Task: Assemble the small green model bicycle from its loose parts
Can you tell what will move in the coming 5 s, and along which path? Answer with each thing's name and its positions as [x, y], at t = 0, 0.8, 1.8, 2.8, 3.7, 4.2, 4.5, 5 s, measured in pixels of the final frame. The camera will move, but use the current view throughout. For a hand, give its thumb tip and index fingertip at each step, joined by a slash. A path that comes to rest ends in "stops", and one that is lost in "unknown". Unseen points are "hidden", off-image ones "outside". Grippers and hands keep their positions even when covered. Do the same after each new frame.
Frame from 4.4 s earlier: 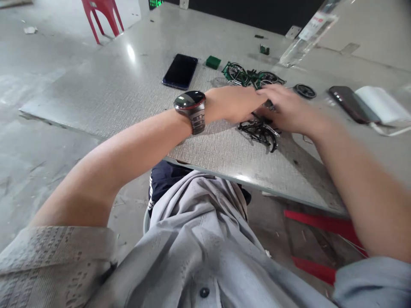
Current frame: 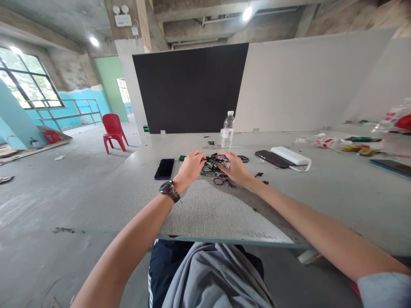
green model bicycle: [209, 165] [209, 162] [211, 166] [204, 150] [215, 159] stops
black model bicycle frame parts: [220, 162] [220, 162] [230, 172] stops
left hand: [205, 160]/[206, 162] [215, 162]/[211, 160] [205, 176]/[207, 170] [199, 152]/[199, 153] [202, 146]/[207, 156] [212, 164]/[208, 164] [212, 167]/[208, 167] [211, 169]/[202, 167]
right hand: [216, 163]/[215, 157] [219, 156]/[216, 161] [228, 157]/[228, 155] [227, 168]/[224, 163] [217, 160]/[213, 160] [218, 159]/[216, 160] [218, 158]/[215, 159] [218, 161]/[214, 155]

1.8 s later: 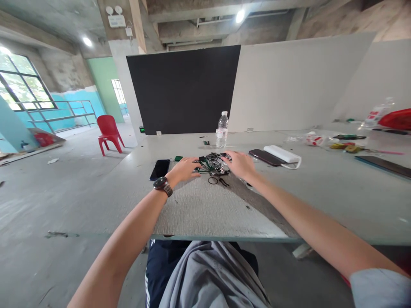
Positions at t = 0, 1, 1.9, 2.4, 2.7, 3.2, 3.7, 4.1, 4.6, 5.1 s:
green model bicycle: [205, 165] [198, 150] [208, 158] [210, 156] [210, 156] [207, 157] [206, 155] [205, 156] [205, 161] [205, 165]
left hand: [201, 175]/[202, 169] [194, 152]/[193, 153] [196, 146]/[201, 155] [206, 163]/[203, 163] [206, 167]/[202, 166] [205, 168]/[197, 166] [201, 163]/[196, 161] [197, 163]/[196, 159] [197, 169]/[208, 154] [194, 172]/[210, 159]
right hand: [223, 157]/[223, 154] [222, 167]/[219, 162] [211, 160]/[207, 160] [212, 158]/[210, 159] [212, 158]/[210, 159] [212, 160]/[209, 155] [224, 148]/[220, 149] [220, 152]/[218, 152] [215, 157]/[214, 158] [213, 160]/[212, 162]

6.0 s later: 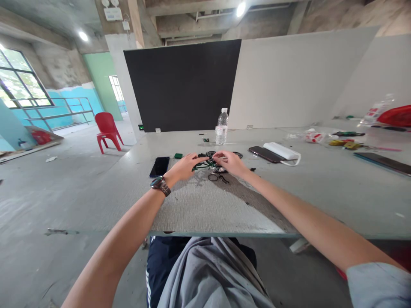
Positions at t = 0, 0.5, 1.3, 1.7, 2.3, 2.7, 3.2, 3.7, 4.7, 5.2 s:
left hand: [192, 167]/[209, 157] [191, 167]/[209, 160] [197, 168]/[211, 153] [198, 167]/[211, 154] [197, 169]/[210, 156] [196, 168]/[210, 155] [197, 168]/[209, 155] [198, 169]/[210, 157] stops

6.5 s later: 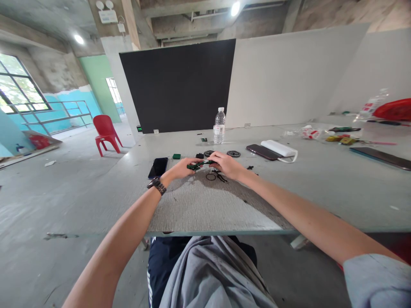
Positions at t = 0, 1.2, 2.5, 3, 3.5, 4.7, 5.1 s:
green model bicycle: [202, 164] [194, 167] [194, 167] [195, 166] [196, 166] [197, 171] [197, 171]
left hand: [197, 172]/[207, 161] [197, 170]/[200, 166] [196, 170]/[201, 166] [196, 168]/[199, 164] [196, 168]/[199, 164] [197, 171]/[200, 169] [196, 171]/[200, 170]
right hand: [210, 163]/[203, 162] [207, 166]/[201, 168] [204, 168]/[202, 169] [205, 162]/[205, 151] [204, 163]/[205, 159] [203, 170]/[205, 165] [201, 170]/[205, 165]

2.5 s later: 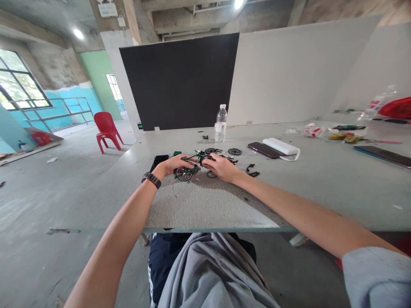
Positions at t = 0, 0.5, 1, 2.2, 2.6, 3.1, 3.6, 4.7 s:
right hand: [205, 165]/[203, 166] [206, 160]/[206, 148] [205, 160]/[206, 157] [204, 168]/[206, 162] stops

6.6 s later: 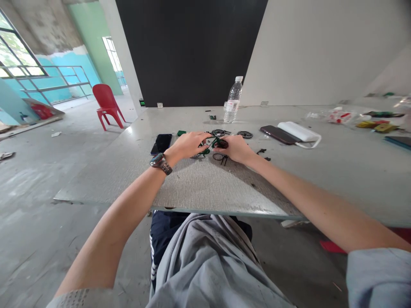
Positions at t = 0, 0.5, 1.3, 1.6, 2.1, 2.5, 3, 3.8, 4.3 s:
green model bicycle: [209, 145] [209, 145] [205, 146] [205, 147] [200, 152] [199, 154] [196, 156] [196, 156] [200, 148]
left hand: [208, 145]/[212, 137] [206, 145]/[210, 135] [204, 143]/[208, 136] [204, 143]/[207, 137] [211, 146]/[201, 150] [207, 152]/[195, 150] [203, 153]/[199, 155] [204, 155]/[195, 154] [206, 146]/[200, 148]
right hand: [213, 149]/[216, 149] [213, 150]/[213, 139] [213, 150]/[211, 151] [213, 150]/[213, 152] [211, 155]/[211, 156] [208, 153]/[210, 154] [206, 155]/[208, 156] [205, 157]/[207, 157] [207, 150]/[208, 137]

